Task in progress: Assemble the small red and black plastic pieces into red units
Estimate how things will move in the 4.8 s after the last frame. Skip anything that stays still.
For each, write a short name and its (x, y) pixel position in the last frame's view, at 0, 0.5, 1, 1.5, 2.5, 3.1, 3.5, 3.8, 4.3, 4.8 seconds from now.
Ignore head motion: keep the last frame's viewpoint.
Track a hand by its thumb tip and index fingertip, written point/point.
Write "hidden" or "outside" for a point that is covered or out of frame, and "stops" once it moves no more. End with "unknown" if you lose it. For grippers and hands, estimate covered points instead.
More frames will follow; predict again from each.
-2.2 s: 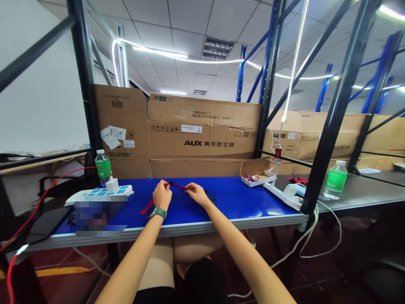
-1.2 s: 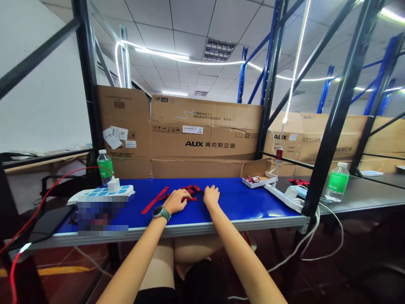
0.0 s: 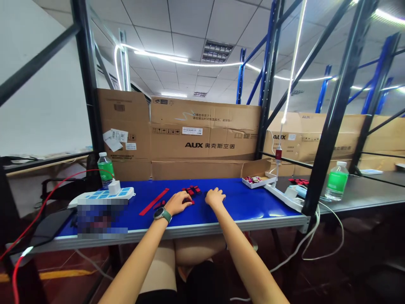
small black plastic buckle: (207, 193) (205, 187) (194, 185) hidden hidden hidden hidden hidden hidden hidden
left hand: (191, 203)/(192, 202) (191, 203)/(191, 200) (185, 195)/(187, 194) (185, 192)/(186, 192) (188, 196)/(189, 191) (182, 198)/(186, 194) (187, 195)/(190, 190) (184, 189)/(183, 186) (183, 191)/(187, 191) (181, 189)/(183, 189)
right hand: (210, 196)/(211, 193) (206, 188)/(204, 185) (194, 184)/(195, 183) (189, 191)/(191, 188) (189, 192)/(190, 188) (197, 188)/(197, 184) (202, 180)/(202, 183) (201, 181)/(199, 180) (194, 187)/(193, 182) (188, 190)/(185, 192)

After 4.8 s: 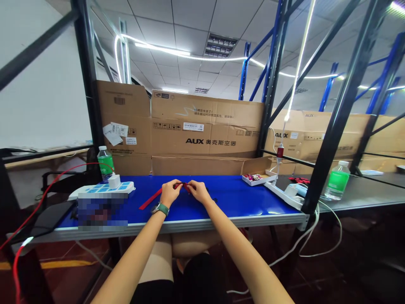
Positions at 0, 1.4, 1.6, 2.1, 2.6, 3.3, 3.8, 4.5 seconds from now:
right hand: (188, 186)/(186, 187) (188, 188)/(189, 188) (192, 181)/(192, 182) (188, 184)/(195, 180) (188, 183)/(189, 180) stops

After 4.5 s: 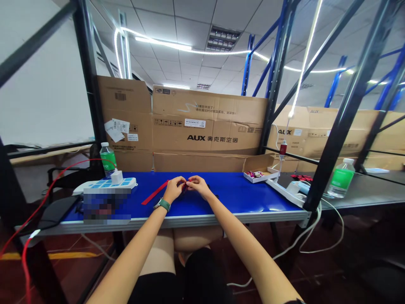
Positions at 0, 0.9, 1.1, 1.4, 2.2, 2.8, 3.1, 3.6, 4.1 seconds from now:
flat red strip: (156, 193) (156, 193) (156, 193) (156, 193) (156, 193) (156, 193) (156, 193) (152, 200) (181, 197)
left hand: (184, 184)/(187, 184) (180, 179)/(181, 180) (179, 179)/(179, 179) (174, 182)/(175, 180) (181, 187)/(182, 187) (184, 186)/(184, 186) (174, 185)/(175, 185) (173, 189)/(172, 189) (194, 196)/(193, 197)
right hand: (188, 182)/(190, 179) (188, 182)/(188, 178) (188, 182)/(190, 179) (184, 189)/(189, 188) (189, 189)/(183, 184) (184, 192)/(183, 184) (188, 190)/(183, 187) (214, 195)/(211, 191) (217, 192)/(216, 191)

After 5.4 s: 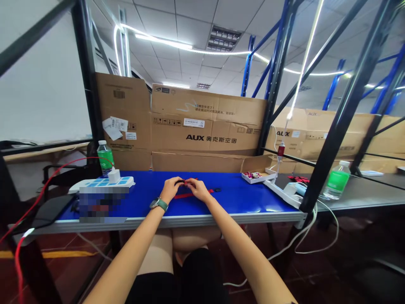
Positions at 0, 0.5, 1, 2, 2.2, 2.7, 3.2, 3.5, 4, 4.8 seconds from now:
small black plastic buckle: (218, 190) (218, 190) (218, 190) (218, 190) (218, 190) (218, 190) (218, 190) (218, 190) (218, 190) (206, 184)
right hand: (187, 187)/(184, 185) (189, 191)/(185, 188) (191, 185)/(189, 186) (188, 186)/(188, 186) (190, 184)/(189, 183) (187, 188)/(189, 183) (189, 188)/(188, 184) (184, 191)/(185, 182) (184, 189)/(185, 183) (211, 185)/(211, 184)

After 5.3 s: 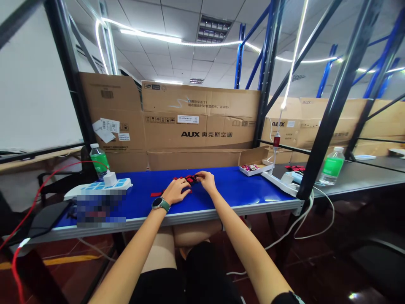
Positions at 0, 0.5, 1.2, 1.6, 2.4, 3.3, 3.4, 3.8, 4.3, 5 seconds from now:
flat red strip: (166, 193) (157, 197) (157, 197) (157, 197) hidden hidden hidden hidden hidden hidden
left hand: (190, 190)/(191, 190) (186, 186)/(188, 185) (185, 187)/(186, 180) (186, 186)/(186, 183) (187, 190)/(187, 185) (184, 181)/(185, 180) (184, 182)/(185, 180) (185, 183)/(185, 185) stops
right hand: (197, 178)/(195, 176) (196, 175)/(195, 174) (189, 185)/(190, 184) (187, 185)/(187, 185) (202, 175)/(200, 173) (188, 182)/(185, 182) (188, 182)/(186, 183) (189, 183)/(188, 185) (188, 183)/(188, 185) (188, 178)/(189, 175)

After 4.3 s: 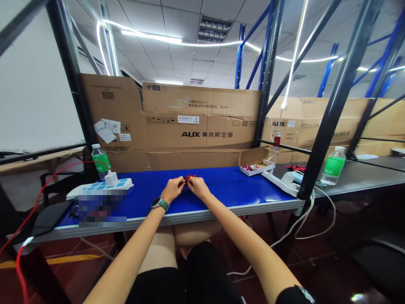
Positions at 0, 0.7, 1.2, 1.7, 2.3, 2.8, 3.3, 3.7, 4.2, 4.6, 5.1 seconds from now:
right hand: (188, 183)/(188, 185) (188, 178)/(189, 176) (188, 179)/(187, 176) (187, 181)/(186, 179) (187, 181)/(187, 181) (186, 182)/(189, 180) (187, 181)/(187, 181) (189, 179)/(191, 177) (187, 180)/(189, 181) (189, 178)/(191, 177) (191, 176)/(193, 175)

